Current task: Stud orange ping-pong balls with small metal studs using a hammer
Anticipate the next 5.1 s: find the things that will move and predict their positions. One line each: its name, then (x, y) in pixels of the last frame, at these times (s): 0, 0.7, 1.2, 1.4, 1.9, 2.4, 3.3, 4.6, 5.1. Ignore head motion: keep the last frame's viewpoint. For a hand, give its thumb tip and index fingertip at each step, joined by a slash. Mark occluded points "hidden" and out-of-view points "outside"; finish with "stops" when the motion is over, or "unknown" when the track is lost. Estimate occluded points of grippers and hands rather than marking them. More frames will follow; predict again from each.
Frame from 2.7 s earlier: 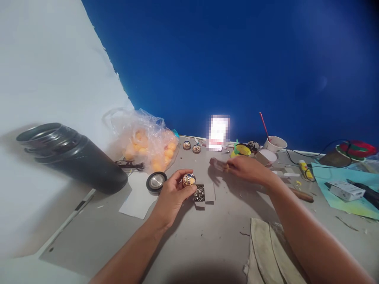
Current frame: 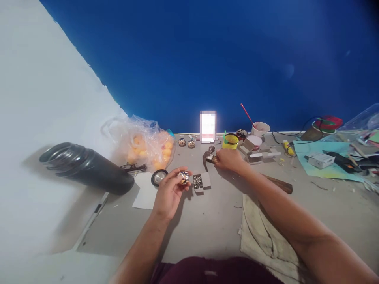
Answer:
left hand: (183, 176)/(187, 171) (188, 180)/(183, 171) (184, 175)/(185, 172) (182, 173)/(187, 172) (181, 175)/(185, 172) (182, 178)/(181, 173) (185, 179)/(183, 172) (187, 183)/(183, 175) (186, 185)/(181, 177)
right hand: (218, 162)/(219, 157) (198, 183)/(201, 182) (198, 182)/(200, 184) (200, 183)/(200, 186) (198, 183)/(200, 186) (197, 183)/(199, 186) (190, 177)/(191, 176) (188, 179)/(190, 179) (187, 179)/(190, 179)

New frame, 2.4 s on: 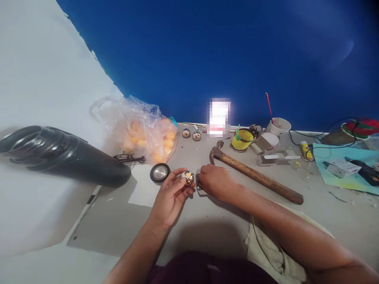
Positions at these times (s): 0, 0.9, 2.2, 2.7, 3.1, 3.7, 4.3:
metal-studded orange ping-pong ball: (188, 177) (190, 177) (190, 179) (189, 180) (190, 182) (195, 182) (194, 185)
left hand: (187, 178)/(185, 171) (191, 181)/(188, 171) (193, 186)/(188, 174) (192, 187)/(186, 178) (195, 189)/(188, 178) (200, 188)/(194, 176) (194, 186)/(194, 180)
right hand: (201, 181)/(203, 184) (198, 180)/(197, 177) (195, 182)/(196, 180) (194, 183)/(197, 181) (194, 185)/(198, 183) (195, 184)/(204, 180) (215, 164)/(219, 166)

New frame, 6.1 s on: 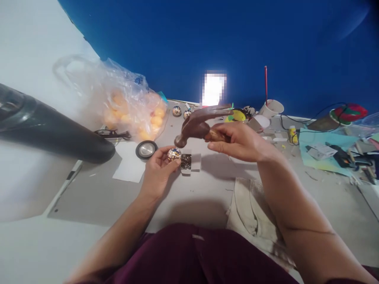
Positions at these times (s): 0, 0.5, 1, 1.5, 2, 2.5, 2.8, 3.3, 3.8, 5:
metal-studded orange ping-pong ball: (174, 155) (175, 157) (173, 157) (174, 156) (174, 156) (175, 159) (175, 159) (174, 158) (172, 157) (164, 165)
claw hammer with wooden handle: (224, 137) (226, 147) (230, 143) (244, 141) (245, 150) (241, 150) stops
left hand: (182, 160)/(175, 148) (183, 161)/(177, 152) (181, 160)/(174, 149) (181, 161)/(175, 147) (181, 162)/(176, 149) (181, 165)/(176, 152) (182, 166)/(177, 151) (182, 164)/(176, 150) (178, 163)/(173, 150) (178, 160)/(178, 166)
right hand: (209, 145)/(222, 146) (206, 152)/(208, 152) (207, 151)/(206, 150) (216, 135)/(216, 133) (209, 139)/(212, 140) (189, 161)/(190, 163) (189, 159)/(189, 161) (186, 160)/(188, 162) (184, 161)/(182, 161) (177, 161)/(180, 161)

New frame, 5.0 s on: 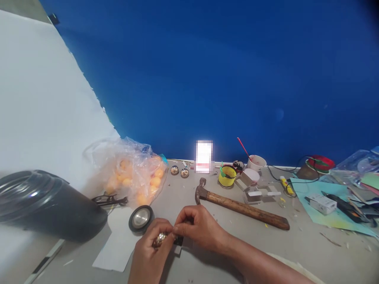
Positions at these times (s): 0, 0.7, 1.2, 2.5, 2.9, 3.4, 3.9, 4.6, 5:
metal-studded orange ping-pong ball: (160, 239) (171, 229) (171, 229) (171, 234) (175, 235) (170, 231) (169, 228) (165, 228) (163, 226)
claw hammer with wooden handle: (240, 207) (240, 207) (240, 207) (240, 207) (240, 207) (240, 207) (243, 209) (211, 213) (208, 213)
small metal stud: hidden (179, 221) (176, 227) (178, 231) hidden hidden hidden hidden hidden
left hand: (175, 230)/(175, 239) (178, 232)/(173, 213) (178, 234)/(175, 213) (177, 239)/(176, 220) (184, 244)/(181, 221) (173, 237)/(174, 220) (171, 230)/(173, 215) (176, 232)/(169, 216) (175, 232)/(168, 213)
right hand: (174, 233)/(177, 231) (178, 223)/(180, 224) (175, 231)/(178, 228) (177, 235)/(181, 234) (179, 234)/(186, 228) (192, 214)/(194, 217) (212, 201)/(216, 196) (191, 219)/(183, 219) (191, 223)/(178, 216)

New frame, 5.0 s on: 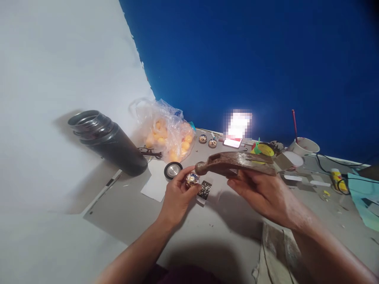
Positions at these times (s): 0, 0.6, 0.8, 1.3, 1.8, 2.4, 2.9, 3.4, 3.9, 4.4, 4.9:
metal-studded orange ping-pong ball: (192, 180) (192, 181) (194, 183) (195, 180) (192, 179) (199, 186) (196, 190) (192, 190) (197, 190) (196, 181) (199, 181)
claw hammer with wooden handle: (252, 174) (250, 180) (252, 191) (273, 177) (264, 183) stops
small metal stud: hidden hidden hidden hidden hidden hidden (205, 188) (205, 185) (206, 182) (208, 181) (212, 178)
left hand: (203, 186)/(197, 171) (204, 187)/(197, 172) (205, 188)/(199, 173) (194, 179)/(198, 171) (194, 178)/(194, 173) (202, 186)/(202, 179) (203, 187)/(203, 182) (206, 191)/(202, 190) (199, 195)/(205, 179) (202, 187)/(199, 172) (199, 182)/(202, 172)
right hand: (224, 181)/(210, 173) (222, 185)/(212, 179) (221, 185)/(215, 183) (237, 171)/(237, 169) (211, 182)/(214, 184) (212, 193)/(211, 194) (209, 189)/(208, 192) (206, 188)/(200, 191) (206, 182)/(208, 184) (210, 182)/(210, 181) (213, 178)/(212, 178)

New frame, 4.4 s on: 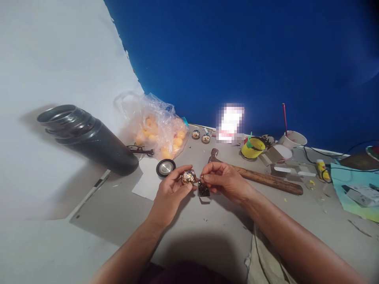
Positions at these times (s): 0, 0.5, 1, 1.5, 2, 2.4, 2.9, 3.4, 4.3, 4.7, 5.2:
left hand: (195, 183)/(192, 168) (191, 179)/(195, 169) (193, 182)/(190, 168) (197, 185)/(191, 170) (195, 186)/(188, 172) (175, 170)/(190, 181) (183, 174)/(188, 177) (194, 182)/(191, 168) (196, 184)/(194, 171) stops

